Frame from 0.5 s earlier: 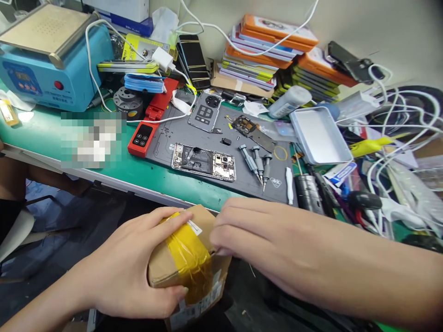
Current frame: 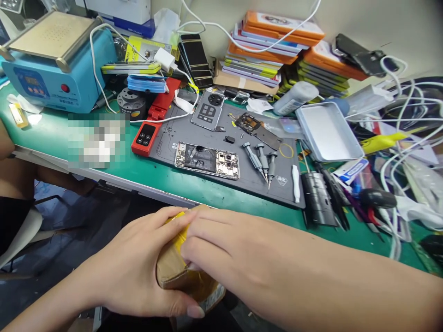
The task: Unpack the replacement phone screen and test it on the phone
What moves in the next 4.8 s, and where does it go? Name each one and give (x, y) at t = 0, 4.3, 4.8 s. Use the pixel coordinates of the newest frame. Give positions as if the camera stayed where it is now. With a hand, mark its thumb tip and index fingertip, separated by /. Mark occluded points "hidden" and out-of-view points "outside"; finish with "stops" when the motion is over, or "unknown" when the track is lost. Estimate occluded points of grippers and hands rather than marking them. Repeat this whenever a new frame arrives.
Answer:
cardboard box with yellow tape: (186, 267) hidden (180, 235)
right hand: (197, 268)/(198, 276) (266, 275)/(267, 295) (195, 246)/(179, 242)

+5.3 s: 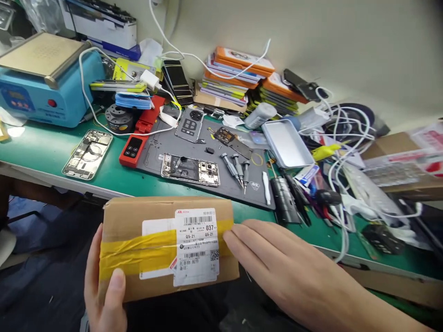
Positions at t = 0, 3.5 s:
cardboard box with yellow tape: (170, 247) (226, 259)
left hand: (115, 259)/(94, 233) (179, 275)/(154, 226)
right hand: (250, 244)/(229, 238) (251, 264)/(235, 238)

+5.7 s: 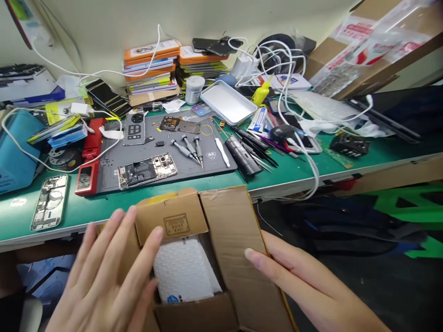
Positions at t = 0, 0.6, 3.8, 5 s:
cardboard box with yellow tape: (194, 267) (215, 287) (216, 223) (189, 259)
white padded envelope: (183, 270) (183, 270) (167, 254) (164, 163)
clear bubble wrap bag: hidden hidden (221, 190) (177, 221)
left hand: (151, 272)/(164, 229) (164, 267)/(162, 218) (140, 258)/(158, 229) (144, 187)/(143, 185)
right hand: (244, 247)/(219, 230) (189, 206)/(198, 218) (262, 162)/(231, 157) (195, 211)/(185, 183)

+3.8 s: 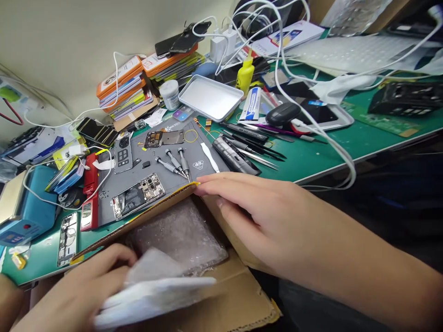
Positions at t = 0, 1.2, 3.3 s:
cardboard box with yellow tape: (187, 267) (176, 299) outside
white padded envelope: (154, 295) (126, 210) hidden
clear bubble wrap bag: (180, 235) (160, 258) outside
white and red screen package: hidden (155, 266) outside
left hand: (126, 303)/(142, 269) (117, 234)/(122, 227) (191, 281)/(192, 283)
right hand: (222, 195)/(193, 190) (182, 241)/(168, 213) unknown

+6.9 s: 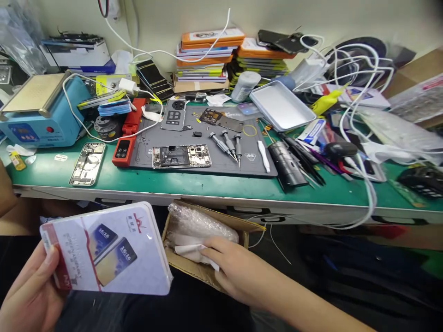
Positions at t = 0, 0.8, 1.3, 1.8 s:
clear bubble wrap bag: (202, 226) (195, 238) (193, 265) hidden
white and red screen package: hidden (131, 249) (130, 257) (160, 262)
paper receipt: (192, 249) (199, 260) hidden hidden
right hand: (207, 268)/(198, 264) (212, 252)/(205, 220) (238, 283)/(205, 260) unknown

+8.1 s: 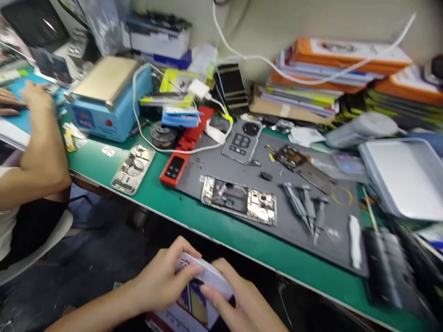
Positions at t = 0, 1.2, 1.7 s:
white and red screen package: (194, 295) outside outside
left hand: (200, 268)/(199, 262) outside/(227, 289) outside/(225, 325)
right hand: (203, 284)/(207, 290) (245, 311)/outside outside

